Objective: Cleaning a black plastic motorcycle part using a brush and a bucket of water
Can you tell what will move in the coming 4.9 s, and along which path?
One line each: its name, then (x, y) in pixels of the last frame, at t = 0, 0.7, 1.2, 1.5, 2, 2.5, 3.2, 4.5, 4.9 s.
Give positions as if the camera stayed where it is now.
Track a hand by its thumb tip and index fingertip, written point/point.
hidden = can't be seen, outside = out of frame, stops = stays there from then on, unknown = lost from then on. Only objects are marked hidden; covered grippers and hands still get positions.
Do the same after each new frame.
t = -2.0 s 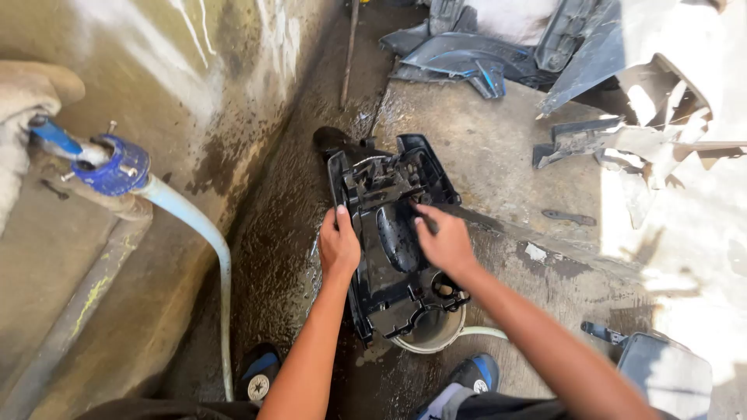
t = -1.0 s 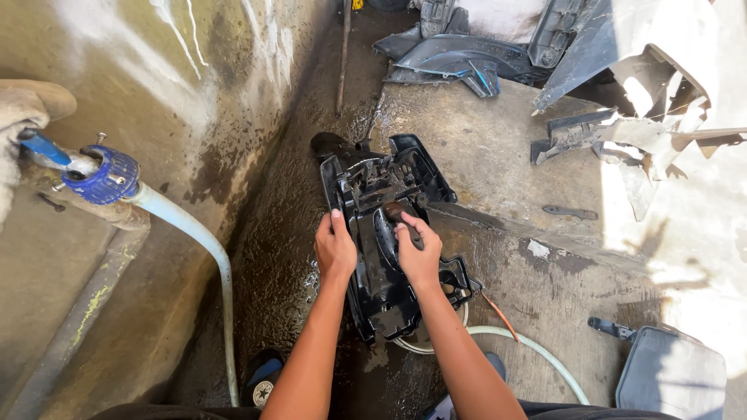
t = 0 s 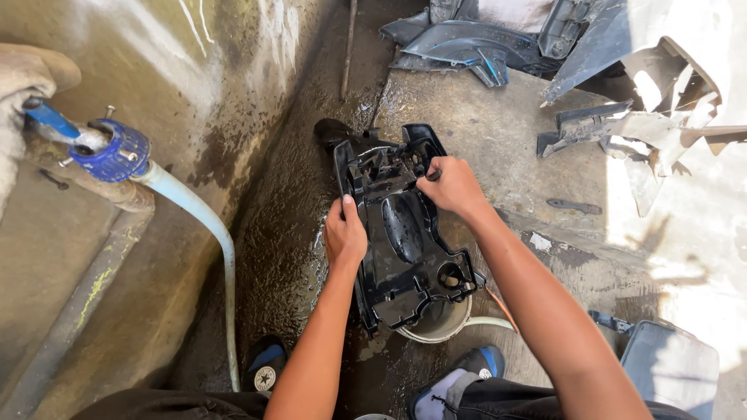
dark flat paintbrush: (430, 174) (415, 171) (423, 168) (433, 162) (443, 183) (447, 185) (448, 192) (437, 317) (464, 165)
right hand: (422, 184)/(428, 181) (409, 182)/(418, 181) (413, 184)/(419, 180) (426, 173)/(434, 174) (435, 184)/(441, 183) (442, 193)/(443, 183) (448, 202)/(449, 192) (440, 323)/(434, 320) (463, 175)/(459, 168)

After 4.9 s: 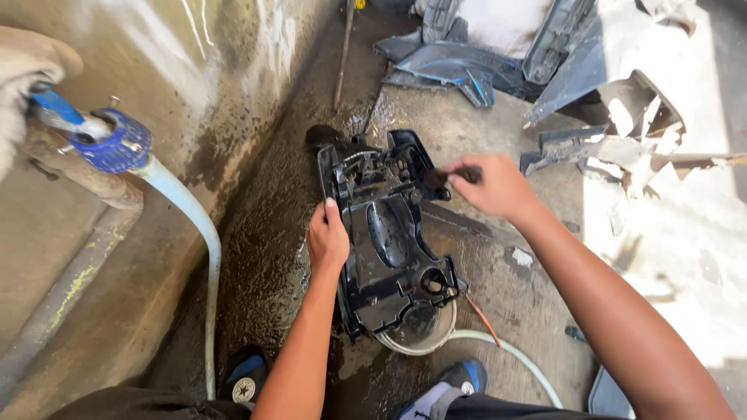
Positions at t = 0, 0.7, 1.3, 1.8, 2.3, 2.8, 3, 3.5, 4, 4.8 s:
dark flat paintbrush: (453, 176) (410, 150) (410, 157) (418, 146) (427, 146) (433, 162) (435, 173) (443, 167) (465, 192) (456, 213)
right hand: (451, 186)/(448, 179) (406, 155)/(413, 154) (407, 166)/(413, 166) (418, 155)/(424, 155) (422, 152)/(425, 150) (428, 170)/(431, 167) (431, 179)/(433, 176) (439, 176)/(443, 172) (466, 195)/(466, 191) (454, 216)/(451, 211)

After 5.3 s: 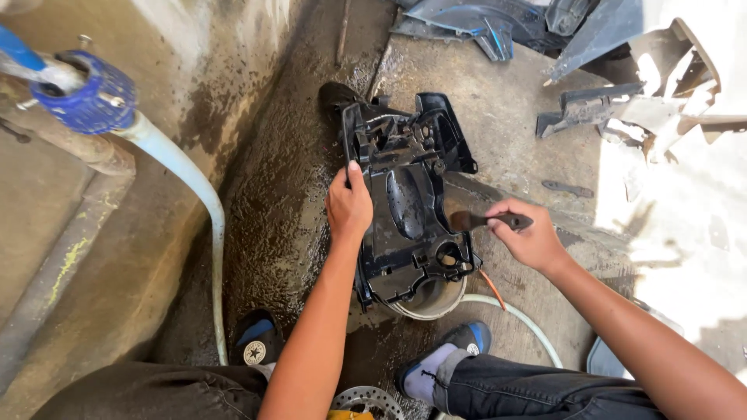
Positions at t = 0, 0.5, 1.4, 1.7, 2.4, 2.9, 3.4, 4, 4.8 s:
dark flat paintbrush: (488, 220) (417, 256) stops
orange toothbrush: (491, 287) (504, 268) (518, 245) (540, 268) (453, 281) (446, 155) (445, 154) (462, 148) (452, 153)
right hand: (489, 225)/(487, 217) (428, 259)/(438, 241) (524, 259)/(525, 255) (584, 268)/(570, 279) (483, 271)/(468, 278) (472, 152)/(471, 156) (465, 149)/(469, 150) (483, 144)/(487, 143) (465, 146)/(476, 144)

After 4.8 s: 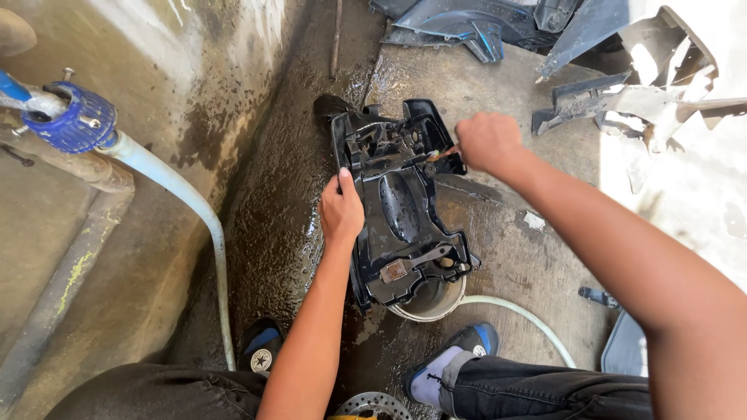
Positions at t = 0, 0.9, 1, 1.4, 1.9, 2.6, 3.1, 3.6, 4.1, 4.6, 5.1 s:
black plastic motorcycle part: (399, 208) (402, 205) (402, 204) (400, 203) (407, 199) (400, 200) (392, 199) (389, 188) (386, 193) (390, 195) (399, 199)
orange toothbrush: (448, 153) (453, 185) (455, 178) (462, 199) (453, 289) (449, 230) (388, 170) (370, 166) (374, 164) (386, 171) (374, 189)
right hand: (463, 145)/(474, 143) (470, 197)/(466, 202) (473, 190)/(470, 198) (491, 206)/(488, 214) (483, 302)/(480, 295) (484, 232)/(474, 238) (416, 189)/(406, 184) (385, 189)/(384, 190) (388, 185)/(385, 181) (407, 190)/(404, 186) (374, 191)/(367, 191)

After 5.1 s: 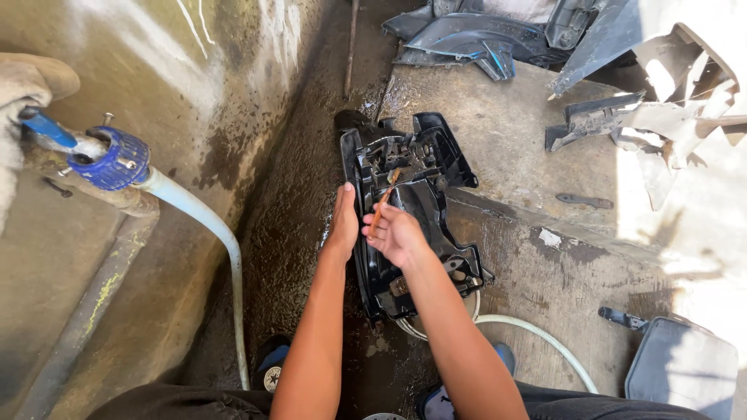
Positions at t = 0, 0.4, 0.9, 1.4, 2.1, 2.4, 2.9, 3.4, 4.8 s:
orange toothbrush: (383, 203) (377, 199) (384, 196) (397, 193) (410, 173) (403, 180) (412, 166) (413, 166) (410, 177)
left hand: (349, 183)/(358, 185) (349, 182)/(356, 183) (344, 186)/(353, 193) (351, 182)/(343, 186) (350, 180)/(344, 186) (351, 177)/(345, 181) (350, 183)/(361, 193) stops
right hand: (383, 205)/(377, 205) (377, 200)/(369, 204) (384, 206)/(375, 211) (399, 194)/(389, 197) (413, 189)/(403, 194) (400, 196)/(394, 202) (411, 178)/(399, 184) (410, 180)/(401, 185) (406, 192)/(400, 196)

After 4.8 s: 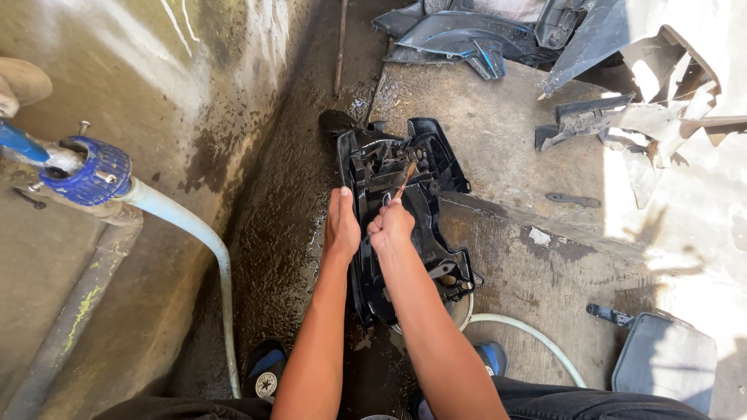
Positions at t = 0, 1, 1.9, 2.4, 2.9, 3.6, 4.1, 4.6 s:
black plastic motorcycle part: (404, 219) (400, 222) (392, 212) (386, 159) (366, 210) (394, 236) stops
orange toothbrush: (404, 183) (398, 183) (483, 273) (427, 303) (478, 286) (452, 228) (457, 235) (448, 243)
left hand: (343, 190)/(354, 200) (340, 192)/(353, 194) (346, 196)/(345, 186) (335, 118)/(345, 116) (351, 163)/(355, 158) (407, 197)/(404, 181) stops
right hand: (400, 199)/(394, 203) (397, 201)/(389, 206) (525, 275)/(523, 285) (442, 307)/(445, 309) (516, 282)/(498, 283) (472, 250)/(467, 248) (470, 262)/(467, 258) (475, 267)/(467, 260)

